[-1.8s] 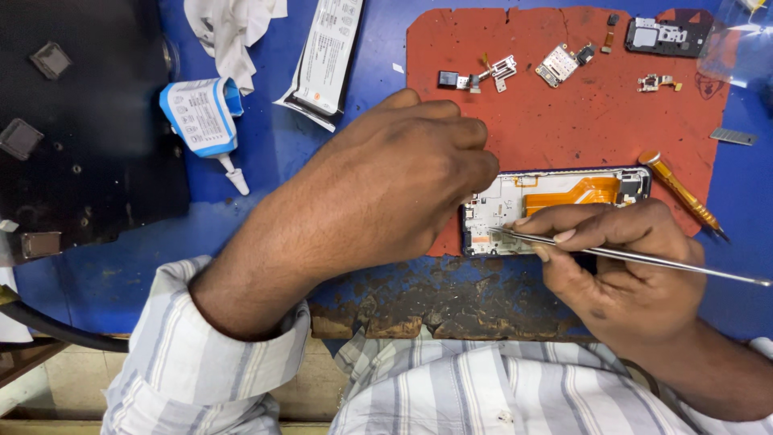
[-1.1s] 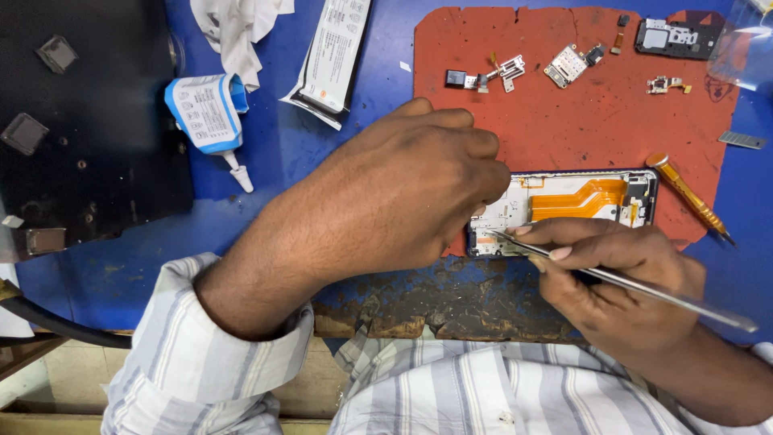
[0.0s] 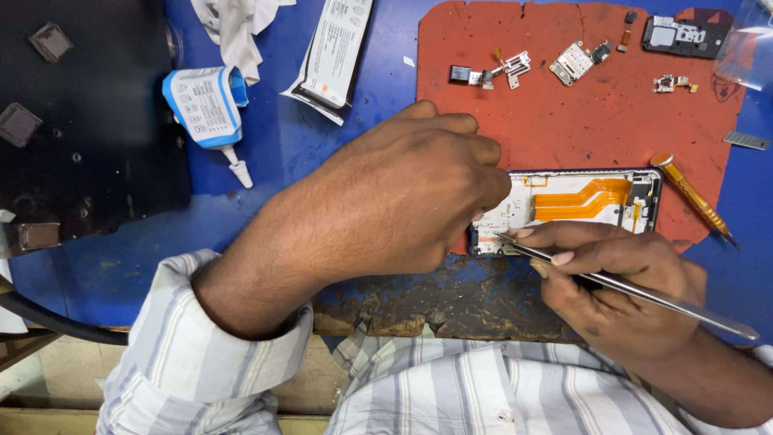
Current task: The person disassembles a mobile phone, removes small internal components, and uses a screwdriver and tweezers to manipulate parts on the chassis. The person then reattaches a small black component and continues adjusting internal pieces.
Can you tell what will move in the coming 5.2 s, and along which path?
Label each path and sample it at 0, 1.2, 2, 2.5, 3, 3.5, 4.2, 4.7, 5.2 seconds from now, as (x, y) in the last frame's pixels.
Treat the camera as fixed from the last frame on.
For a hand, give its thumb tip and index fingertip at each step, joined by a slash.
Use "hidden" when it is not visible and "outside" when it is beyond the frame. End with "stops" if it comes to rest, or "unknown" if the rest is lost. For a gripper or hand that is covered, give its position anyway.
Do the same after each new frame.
metal tweezers: (626, 285) (625, 278) (628, 270) (631, 268) (633, 273) stops
left hand: (450, 236)/(463, 214) (454, 238)/(462, 211) (455, 240)/(465, 210) (452, 243)/(464, 211) (462, 234)/(484, 228) (462, 240)/(489, 235) (454, 233)/(478, 219) stops
right hand: (542, 273)/(557, 258) (544, 264)/(574, 243) (546, 260)/(582, 235) (551, 261)/(585, 236) (550, 264)/(583, 240) (546, 259)/(582, 236) (544, 264)/(571, 245) (542, 261)/(577, 241) (545, 260)/(577, 241)

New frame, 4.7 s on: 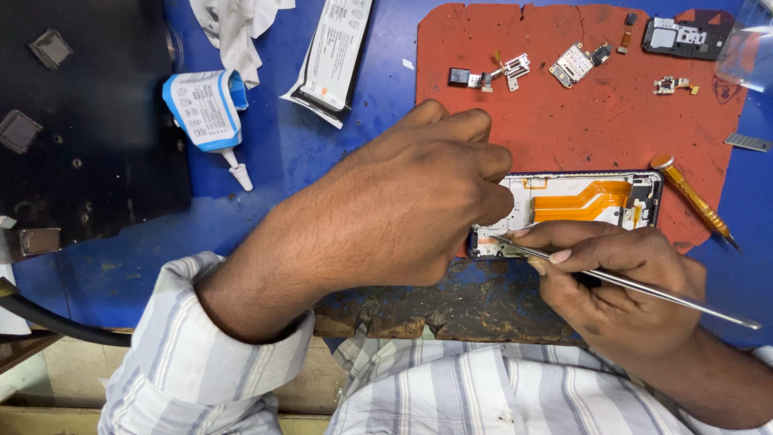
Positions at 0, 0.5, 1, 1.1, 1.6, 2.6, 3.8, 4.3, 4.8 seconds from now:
metal tweezers: (626, 282) (629, 281) outside outside (763, 148) stops
gold precision screwdriver: (694, 201) (694, 201) (694, 201) (694, 201) (694, 201) outside (680, 147) (693, 151) (685, 174)
left hand: (453, 236)/(478, 221) (451, 234)/(475, 220) (472, 147)/(496, 135) (475, 138)/(508, 126) (460, 53)/(478, 46) (444, 41)/(458, 26) (557, 162)/(547, 128) (555, 157)/(543, 137) (555, 151)/(545, 136)
right hand: (542, 264)/(576, 244) (544, 263)/(576, 244) outside/(770, 191) outside (731, 224)/(757, 185) outside (706, 146)/outside (714, 159)/outside (655, 175)/(768, 167)

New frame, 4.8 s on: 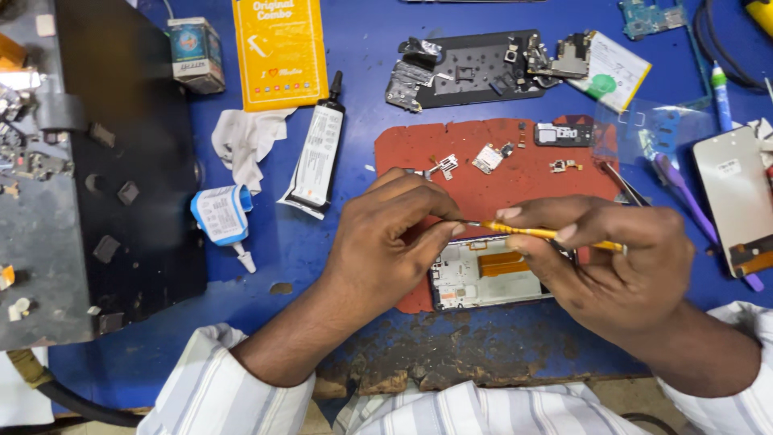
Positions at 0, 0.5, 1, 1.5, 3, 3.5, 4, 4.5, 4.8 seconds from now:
gold precision screwdriver: (546, 234) (553, 227) (507, 290) (486, 301) hidden (452, 304) (492, 269) (547, 221) (592, 182)
left hand: (459, 228)/(449, 219) (435, 247)/(447, 193) (425, 267)/(443, 213) (423, 276)/(447, 218) (427, 282)/(445, 221) (423, 283)/(442, 222) (435, 293)/(456, 221) (436, 297)/(455, 218) (437, 277)/(445, 216)
right hand: (523, 237)/(572, 229) (546, 236)/(586, 210) (512, 302)/(526, 289) (485, 314)/(507, 311) (484, 341)/(466, 327) (475, 323)/(479, 303) (472, 329)/(473, 314) (463, 337)/(456, 320) (553, 187)/(579, 160)

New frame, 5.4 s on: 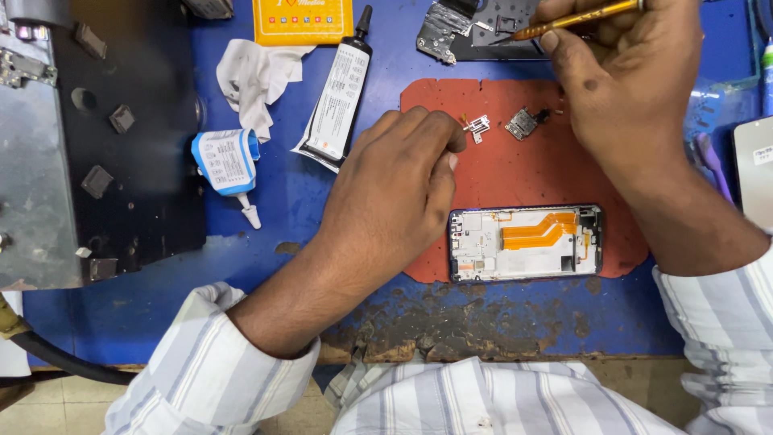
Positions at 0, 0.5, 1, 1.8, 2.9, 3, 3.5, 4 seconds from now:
gold precision screwdriver: (577, 18) (628, 102) (598, 179) (524, 266) (535, 301) (532, 298) (516, 285) (500, 273)
left hand: (446, 161)/(450, 150) (458, 160)/(455, 138) (502, 201)/(491, 171) (468, 221)/(468, 208) (479, 269)/(483, 240) (484, 272)/(483, 239) (485, 265)/(481, 240) (466, 268)/(476, 240)
right hand: (558, 39)/(588, 8) (607, 115)/(657, 98) (610, 184)/(669, 177) (524, 274)/(539, 251) (503, 309)/(493, 304) (506, 303)/(494, 302) (510, 296)/(496, 295) (505, 290)/(499, 289)

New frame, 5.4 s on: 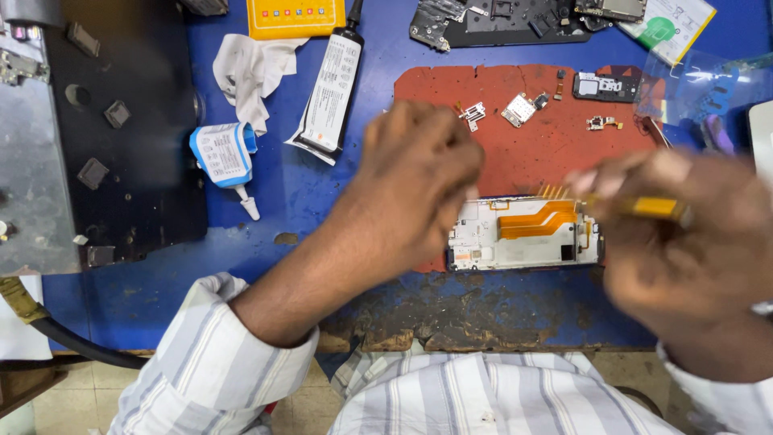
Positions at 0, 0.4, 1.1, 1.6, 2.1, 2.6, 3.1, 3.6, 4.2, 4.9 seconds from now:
gold precision screwdriver: (610, 203) (560, 2) (625, 62) (634, 114) (597, 149) (593, 155) (595, 160) (585, 160) (597, 165) (599, 162)
left hand: (460, 193)/(465, 178) (440, 128)/(437, 119) (418, 106)/(430, 93) (404, 89)/(417, 68) (492, 176)/(489, 154) (490, 171)/(481, 157) (484, 165)/(480, 152) (481, 163)/(476, 149) (485, 163)/(480, 150) (489, 176)/(481, 158)
right hand: (598, 186)/(620, 169) (597, 20)/(594, 14) (629, 84)/(663, 58) (638, 126)/(685, 110) (631, 155)/(689, 148) (625, 166)/(701, 151) (612, 175)/(644, 174) (615, 179)/(648, 177) (605, 185)/(645, 178) (590, 174)/(664, 139)

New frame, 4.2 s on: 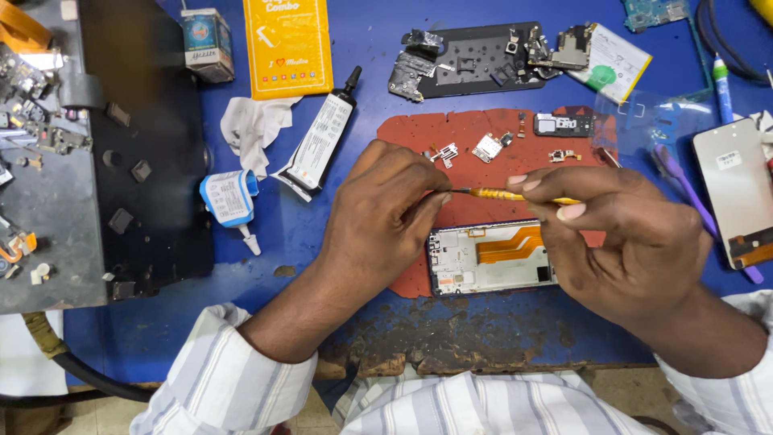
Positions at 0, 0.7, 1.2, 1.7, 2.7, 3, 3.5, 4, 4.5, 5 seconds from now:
gold precision screwdriver: (531, 197) (532, 195) (547, 223) (485, 288) (453, 285) hidden hidden hidden hidden (541, 233)
left hand: (447, 198)/(439, 188) (452, 208)/(443, 194) (417, 242)/(430, 188) (423, 269)/(428, 203) (428, 276)/(430, 203) (432, 275)/(433, 207) (433, 281)/(440, 209) (433, 279)/(439, 212) (432, 277)/(435, 214) (427, 264)/(435, 214)
right hand: (542, 213)/(567, 207) (529, 204)/(574, 176) (539, 229)/(565, 210) (482, 296)/(494, 286) (468, 308)/(478, 289) (455, 309)/(461, 288) (464, 309)/(455, 292) (457, 311)/(452, 291) (458, 311)/(451, 289) (496, 241)/(491, 222)

